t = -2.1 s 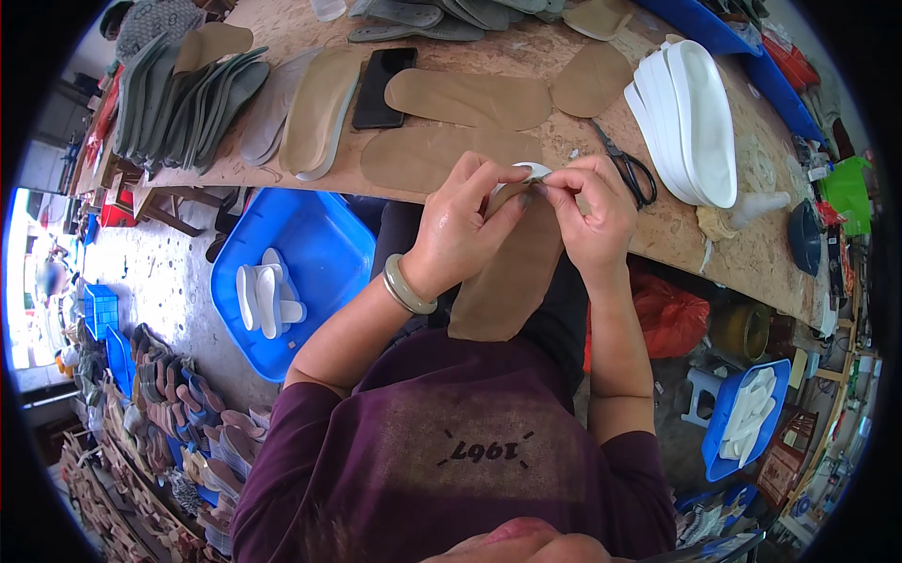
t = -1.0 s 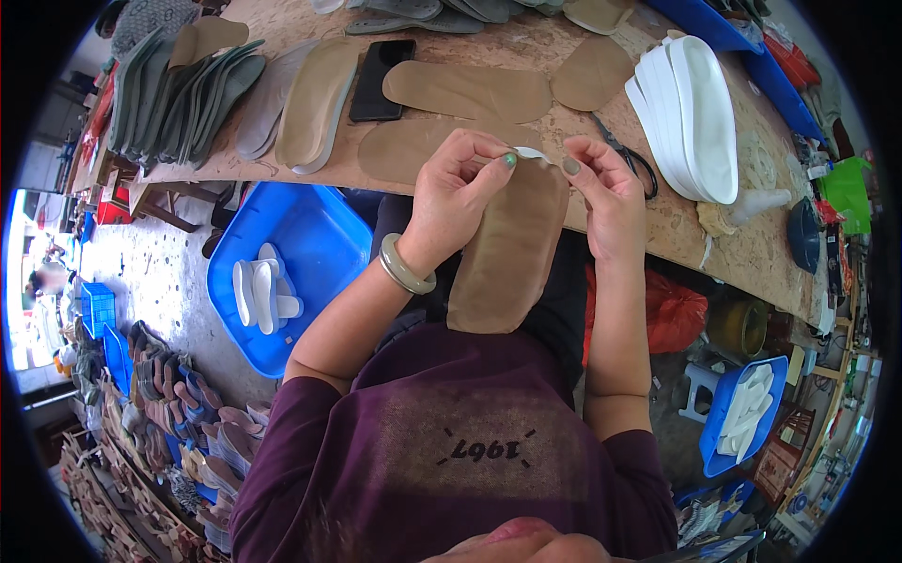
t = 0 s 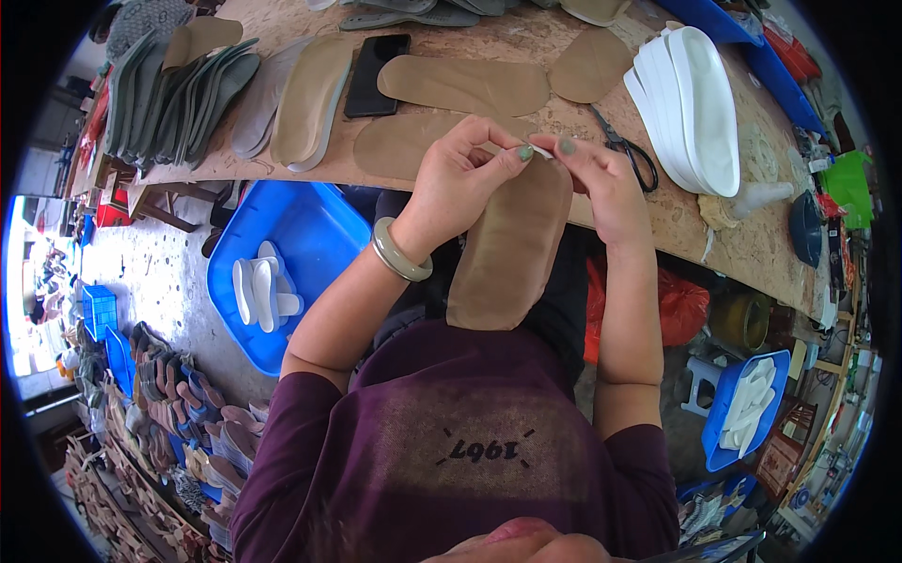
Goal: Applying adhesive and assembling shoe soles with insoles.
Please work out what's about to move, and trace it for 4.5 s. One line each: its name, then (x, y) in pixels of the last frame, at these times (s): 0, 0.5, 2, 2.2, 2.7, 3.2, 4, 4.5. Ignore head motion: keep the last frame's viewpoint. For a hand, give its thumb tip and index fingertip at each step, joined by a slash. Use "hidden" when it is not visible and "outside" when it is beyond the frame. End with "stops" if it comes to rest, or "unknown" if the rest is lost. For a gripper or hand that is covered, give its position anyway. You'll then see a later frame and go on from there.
tan fabric insole: (509, 243) (507, 244) (545, 230) (547, 234) (542, 250) (517, 250) (510, 272) (547, 182)
white shoe sole: (540, 152) (540, 153) (549, 135) (554, 174) (538, 196) (517, 250) (510, 272) (547, 182)
left hand: (522, 155)/(517, 155) (517, 155)/(514, 151) (535, 158)/(534, 134) (550, 195)/(548, 153) (534, 230)/(527, 168) (526, 185)/(527, 148) (533, 217)/(534, 162) (552, 112)/(547, 91)
right hand: (551, 150)/(534, 146) (533, 169)/(529, 142) (562, 155)/(552, 126) (579, 187)/(568, 147) (565, 203)/(558, 189) (549, 144)/(545, 126) (556, 178)/(550, 172) (577, 83)/(567, 70)

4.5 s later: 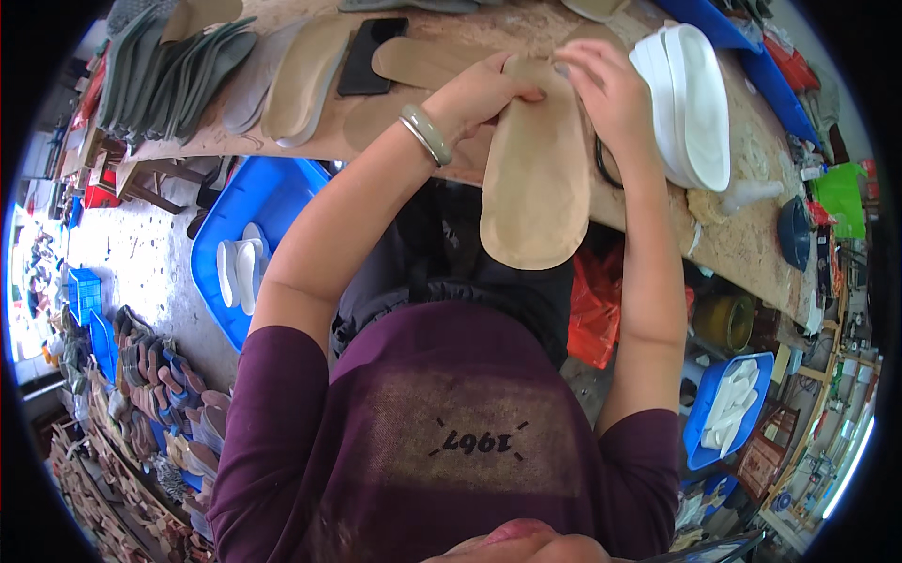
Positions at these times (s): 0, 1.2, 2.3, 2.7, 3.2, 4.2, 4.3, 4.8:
tan fabric insole: (537, 166) hidden (498, 220) (545, 210) (655, 206) (673, 252) (679, 260) hidden
white shoe sole: (537, 166) (524, 152) (548, 185) (581, 201) (692, 216) (725, 258) (744, 265) (488, 194)
left hand: (545, 97)/(542, 76) (404, 124)/(433, 118) (463, 136)/(478, 146) (538, 147)/(553, 161) (643, 169)/(643, 186) (669, 224)/(650, 261) (667, 223)/(674, 254) (476, 167)/(529, 147)
right hand: (572, 69)/(563, 56) (643, 159)/(622, 136) (629, 187)/(630, 160) (541, 272)/(601, 147) (662, 271)/(708, 185) (682, 327)/(732, 213) (738, 324)/(758, 224) (730, 371)/(774, 218)

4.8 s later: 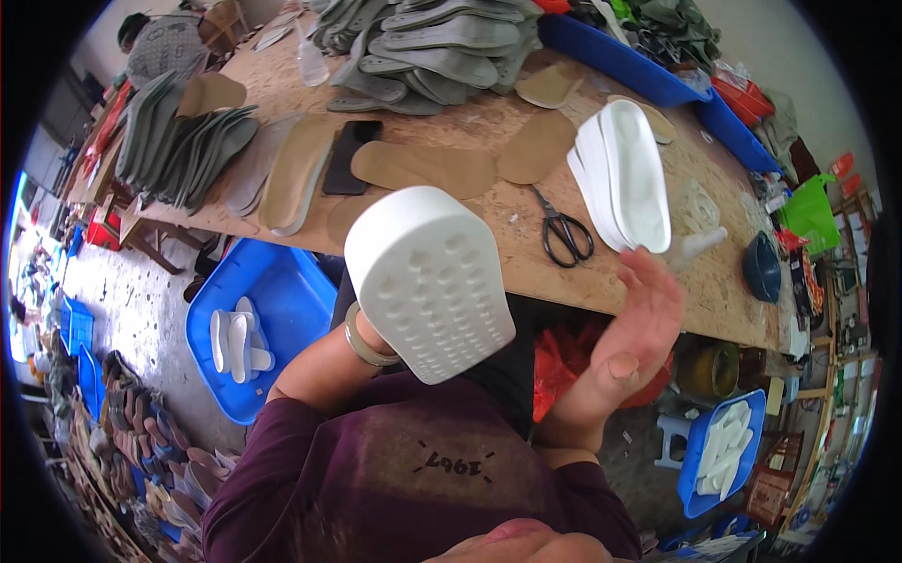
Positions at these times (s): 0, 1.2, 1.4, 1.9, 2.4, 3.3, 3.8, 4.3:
tan fabric insole: hidden (403, 312) (406, 312) (398, 339) (230, 276) (405, 295) (458, 257) (504, 271)
white shoe sole: (430, 281) (425, 292) (420, 291) (459, 338) (619, 316) (470, 149) stops
left hand: (415, 261)/(454, 243) (417, 352)/(403, 309) (417, 316)/(409, 315) (389, 358)/(373, 345) (174, 262)/(181, 270) (403, 306)/(376, 289) (406, 236)/(403, 225) (463, 226)/(474, 200)
right hand: (642, 399)/(684, 259) (441, 310)/(435, 277) (441, 310)/(433, 280) (502, 340)/(486, 290) (673, 344)/(668, 316) (483, 285)/(474, 237) (529, 242)/(525, 228) (706, 274)/(725, 270)

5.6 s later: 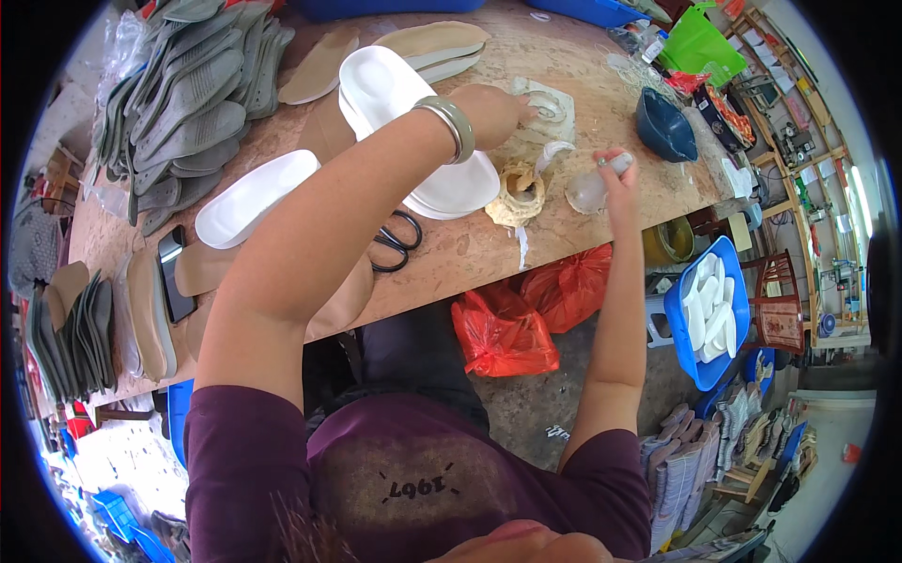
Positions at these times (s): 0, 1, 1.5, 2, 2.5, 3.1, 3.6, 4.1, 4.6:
wooden-handled glue brush: (523, 182) (535, 191) (549, 196) (550, 226) (610, 239) (679, 127) (665, 152) (623, 331) (447, 345)
dark teal plastic basin: (665, 127) (665, 127) (665, 127) (665, 127) (665, 127) (665, 127) (665, 140) (614, 276) (494, 304)
left hand: (503, 115)/(530, 115) (494, 118)/(530, 110) (488, 114)/(528, 110) (499, 108)/(532, 103) (256, 109)/(251, 88) (265, 184)/(263, 163) (235, 166)/(237, 154) (552, 347)/(517, 262) (416, 316)/(411, 258)
right hand: (601, 162)/(612, 148) (557, 226)/(556, 209) (576, 232)/(573, 220) (568, 260)/(572, 247) (633, 266)/(613, 265) (661, 142)/(667, 137) (653, 177)/(656, 170) (592, 361)/(594, 347) (444, 395)/(442, 357)

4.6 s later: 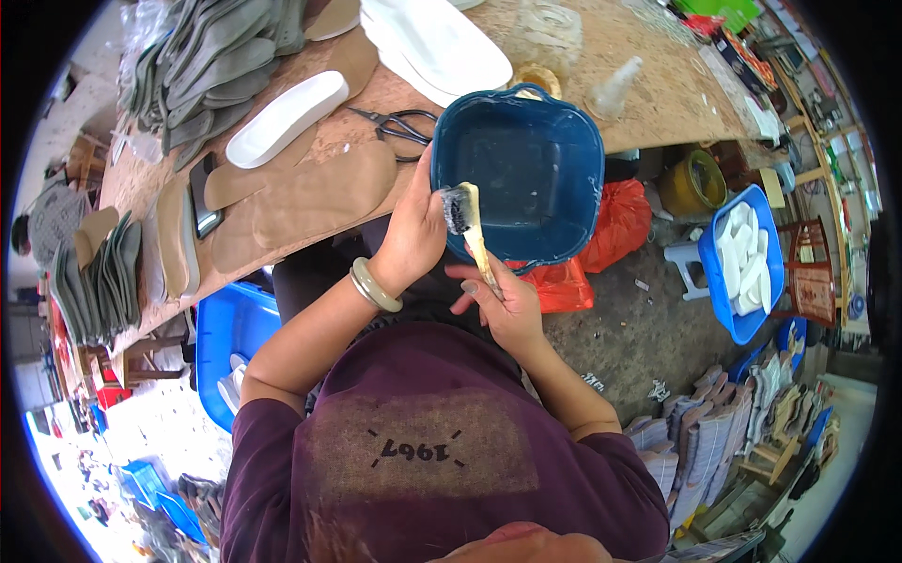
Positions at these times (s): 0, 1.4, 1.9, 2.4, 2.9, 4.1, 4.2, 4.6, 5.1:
white shoe sole: (287, 120) (287, 120) (287, 120) (287, 120) (289, 118) (266, 160) (266, 161) (245, 165) (237, 155)
wooden-handled glue brush: (474, 235) (399, 190) (450, 131) (410, 90) (397, 79) (298, 108) (285, 115) (295, 103) (311, 100)
dark teal plastic basin: (517, 176) (368, 141) (356, 161) (138, 195) stops
left hand: (439, 190)/(435, 134) (299, 139)/(297, 102) (287, 165)/(291, 155) (123, 232)/(132, 226) (275, 143)/(247, 110) (268, 194)/(248, 130) (268, 194)/(246, 128) (257, 192)/(219, 121) (262, 172)/(219, 112)
right hand: (468, 282)/(467, 243) (443, 207)/(437, 192) (494, 147)/(466, 150) (452, 107)/(422, 119) (418, 96)/(419, 90) (340, 107)/(321, 96) (326, 109)/(307, 100) (332, 94)/(320, 85) (347, 104)/(338, 92)

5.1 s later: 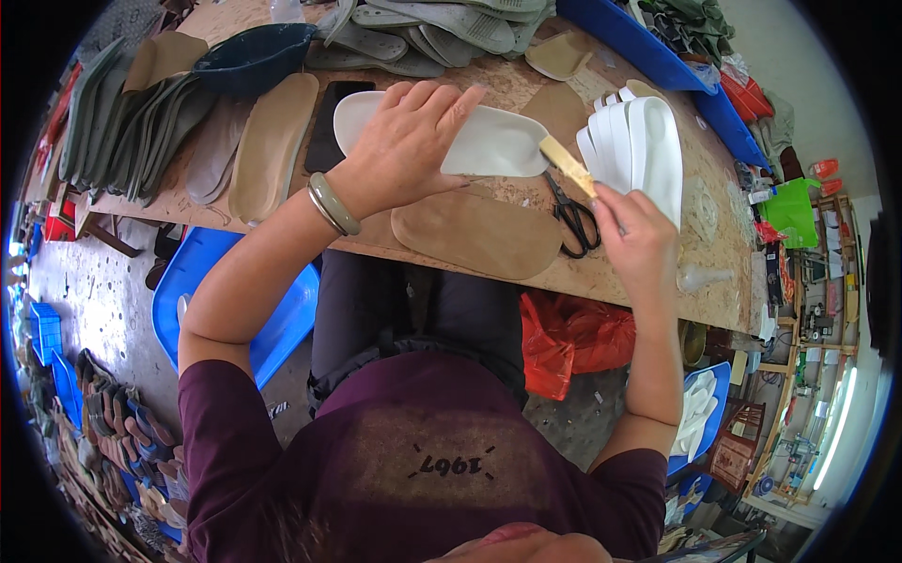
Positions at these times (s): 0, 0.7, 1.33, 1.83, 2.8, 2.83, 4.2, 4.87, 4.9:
white shoe sole: (451, 137) (461, 145) (469, 157) (458, 113) (518, 107) stops
wooden-handled glue brush: (571, 167) (557, 155) (544, 151) (613, 262) (600, 263) (593, 263) (715, 228) (736, 234) (728, 232)
left hand: (457, 172)/(483, 86) (462, 183)/(492, 90) (464, 192)/(500, 97) (469, 141)/(473, 57) (453, 178)/(442, 180) (450, 189)/(437, 193) (634, 268)/(652, 249) (568, 274)/(583, 252) (555, 270)/(570, 248)
right hand: (601, 205)/(603, 190) (594, 194)/(596, 178) (589, 185)/(587, 168) (644, 291)/(641, 278) (626, 306)/(625, 287) (624, 305)/(623, 285) (706, 269)/(716, 257) (705, 260)/(720, 240) (702, 263)/(714, 241)

